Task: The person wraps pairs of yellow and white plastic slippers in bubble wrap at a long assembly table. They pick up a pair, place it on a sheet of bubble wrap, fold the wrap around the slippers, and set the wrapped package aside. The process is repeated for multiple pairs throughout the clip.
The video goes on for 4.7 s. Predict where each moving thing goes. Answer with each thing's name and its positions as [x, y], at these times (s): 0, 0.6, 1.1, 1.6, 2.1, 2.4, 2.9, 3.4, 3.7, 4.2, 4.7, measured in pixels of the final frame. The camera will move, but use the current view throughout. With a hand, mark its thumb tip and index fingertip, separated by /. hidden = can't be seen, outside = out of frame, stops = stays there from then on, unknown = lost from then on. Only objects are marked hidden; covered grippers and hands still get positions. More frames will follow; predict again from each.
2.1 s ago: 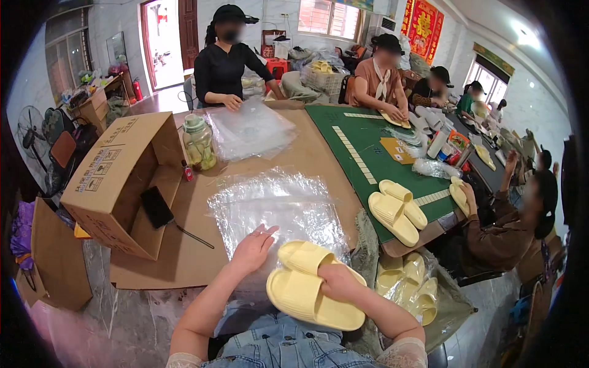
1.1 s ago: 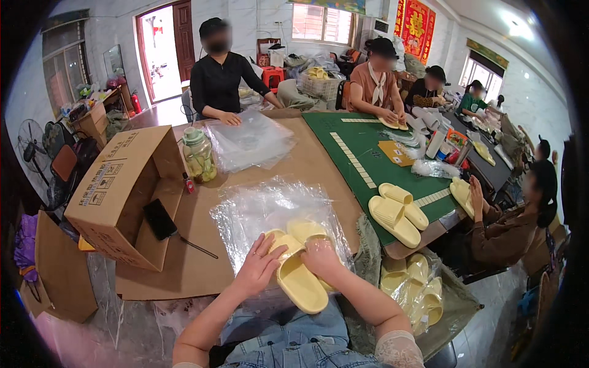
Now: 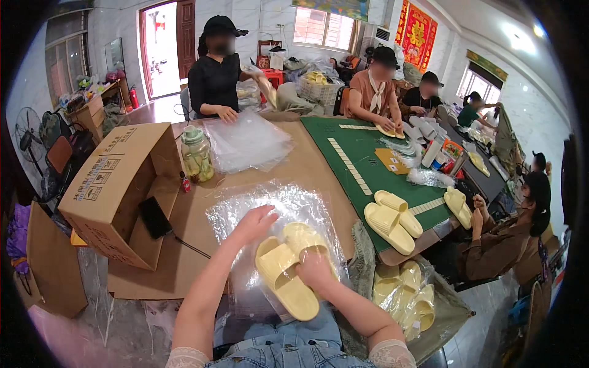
pair of yellow slippers: [296, 268] [287, 247] [294, 233] [298, 236] [298, 236] [298, 236] [298, 236] [295, 235] [293, 232] [306, 249] [418, 299]
clear plastic bag: [279, 243] [283, 238] [288, 240] [295, 248] [295, 248] [295, 248] [295, 248] [293, 245] [291, 242] [306, 253] [417, 304]
left hand: [277, 221]/[273, 208] [301, 275]/[311, 260] [295, 278]/[297, 249] [271, 260]/[262, 231] [270, 259]/[262, 232] [269, 259]/[261, 232] [269, 259]/[260, 232] [268, 259]/[261, 233] [269, 258]/[260, 233] [265, 252]/[258, 235] [259, 252]/[252, 236]
right hand: [296, 264]/[302, 261] [287, 250]/[289, 245] [288, 245]/[300, 228] outside outside outside [384, 341]/[379, 338] [291, 229]/[307, 230] [292, 228]/[302, 226] [311, 248]/[317, 249] [428, 295]/[427, 297]

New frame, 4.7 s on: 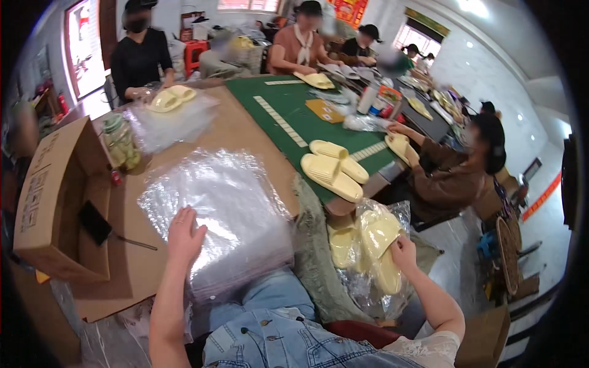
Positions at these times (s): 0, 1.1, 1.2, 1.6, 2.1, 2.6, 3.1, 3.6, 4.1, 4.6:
pair of yellow slippers: [381, 248] [373, 261] stops
pair of yellow slippers: [334, 170] [336, 169] [336, 167] [328, 178] [328, 175] [330, 187] stops
clear plastic bag: [221, 219] [221, 219] [221, 219] [221, 219] [221, 219] [221, 219] [208, 198] [210, 182] [207, 198] [206, 201]
left hand: [203, 229]/[192, 213] [190, 208]/[177, 197] [191, 208]/[182, 199] [224, 245]/[219, 222] [226, 244]/[223, 229] [234, 251]/[228, 230] [232, 244]/[230, 233] [199, 220]/[203, 220] [228, 259]/[227, 240] [230, 250]/[216, 212]
right hand: [391, 242]/[391, 243] [350, 182]/[354, 169] [342, 173]/[346, 158] [337, 179]/[342, 171] [332, 171]/[334, 167] [332, 185]/[336, 180] [332, 188]/[339, 175] [247, 201]/[238, 197] [233, 191]/[244, 154] [262, 188]/[272, 157]

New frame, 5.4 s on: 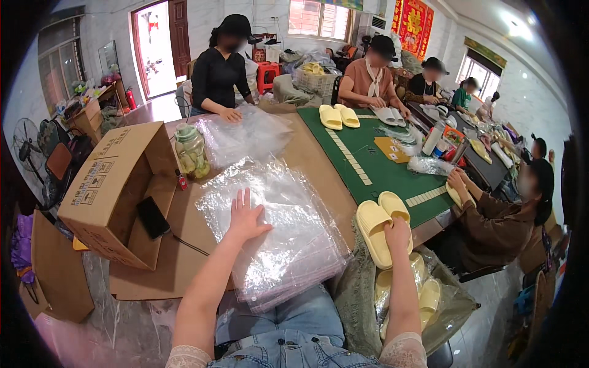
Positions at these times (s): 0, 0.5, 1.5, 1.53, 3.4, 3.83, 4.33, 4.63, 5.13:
pair of yellow slippers: [384, 227] [337, 222] [319, 289] [319, 290] [276, 229] [275, 229] [274, 231] [273, 226] [283, 235]
clear plastic bag: [271, 225] [271, 225] [266, 227] [267, 227] [269, 239] [270, 239] [271, 239] [269, 236] [277, 242]
left hand: [269, 229]/[261, 204] [284, 263]/[280, 234] [275, 251]/[281, 240] [275, 251]/[281, 240] [260, 254]/[253, 226] [257, 249]/[246, 224] [256, 248]/[244, 224] [258, 250]/[248, 224] [256, 246]/[237, 219]
right hand: [387, 224]/[392, 221] [351, 226]/[352, 215] [323, 288]/[325, 281] [323, 290]/[325, 283] [294, 261]/[293, 260] [279, 243]/[292, 243] [279, 238]/[292, 229] [272, 226]/[285, 218] [287, 232]/[292, 229]

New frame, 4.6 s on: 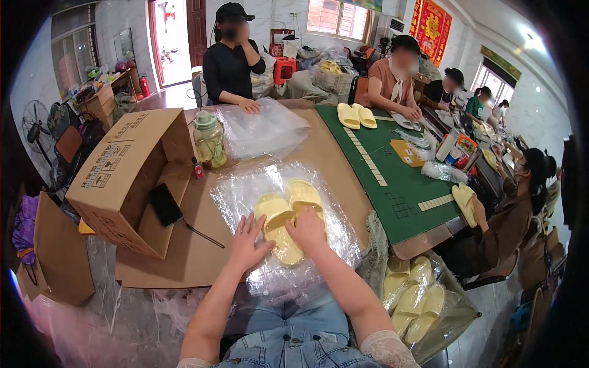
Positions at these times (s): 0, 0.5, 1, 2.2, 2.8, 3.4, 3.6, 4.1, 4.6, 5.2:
pair of yellow slippers: [291, 220] [301, 230] [315, 244] [410, 290] stops
pair of yellow slippers: [465, 203] [465, 203] [465, 203] [465, 203] [397, 217] [326, 257] [320, 227] [311, 203] [332, 245] [328, 254]
clear plastic bag: [290, 229] [298, 236] [318, 249] [422, 292] [420, 286] stops
clear plastic bag: hidden hidden hidden [290, 226] [290, 226] [281, 217] [280, 221] [278, 226] [277, 225] [281, 222]
left hand: [273, 244]/[264, 216] [271, 240]/[253, 211] [265, 238]/[247, 210] [261, 238]/[248, 212] [249, 204]/[252, 175] [269, 179]/[253, 170] [278, 196]/[260, 167] [280, 270]/[280, 240] [280, 235]/[281, 227] [292, 248]/[303, 232]
right hand: [288, 220]/[301, 213] [302, 228]/[307, 225] [312, 244]/[316, 240] [402, 286]/[408, 283] [401, 215]/[404, 213] [335, 252]/[334, 247] [328, 222]/[332, 221] [314, 197]/[318, 196] [340, 248]/[343, 242] [316, 249]/[323, 244]

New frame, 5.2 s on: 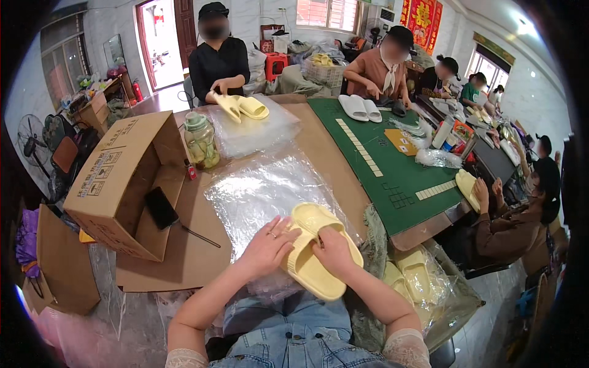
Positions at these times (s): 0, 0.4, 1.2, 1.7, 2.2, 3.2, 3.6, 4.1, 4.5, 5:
pair of yellow slippers: [318, 250] [288, 232] [295, 231] [297, 219] [309, 229] [302, 219] stops
clear plastic bag: [274, 219] [278, 222] [285, 229] [290, 228] [303, 236] [301, 227] stops
left hand: [287, 244]/[297, 228] [286, 243]/[297, 226] [299, 260]/[315, 242] [286, 266]/[284, 233] [241, 239]/[232, 224] [244, 238]/[245, 233] [255, 234]/[249, 222] [281, 238]/[280, 214] [284, 238]/[282, 215] [281, 236]/[276, 213]
right hand: [313, 245]/[320, 239] [289, 231]/[292, 225] [296, 222]/[299, 220] [297, 211]/[304, 209] [309, 220]/[317, 219] [300, 211]/[307, 207] [299, 216]/[306, 213] [302, 232]/[307, 218] [347, 266]/[344, 265] [297, 221]/[316, 217]

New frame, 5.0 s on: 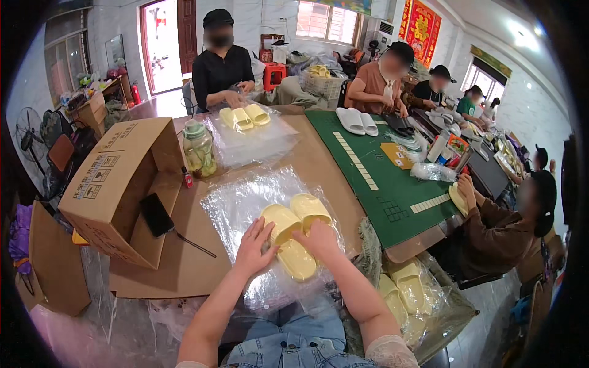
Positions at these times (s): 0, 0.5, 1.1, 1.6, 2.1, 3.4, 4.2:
right hand: [293, 233]/[312, 229] [296, 231]/[304, 229] [298, 231]/[307, 231] [300, 231]/[317, 215] [300, 232]/[315, 209] stops

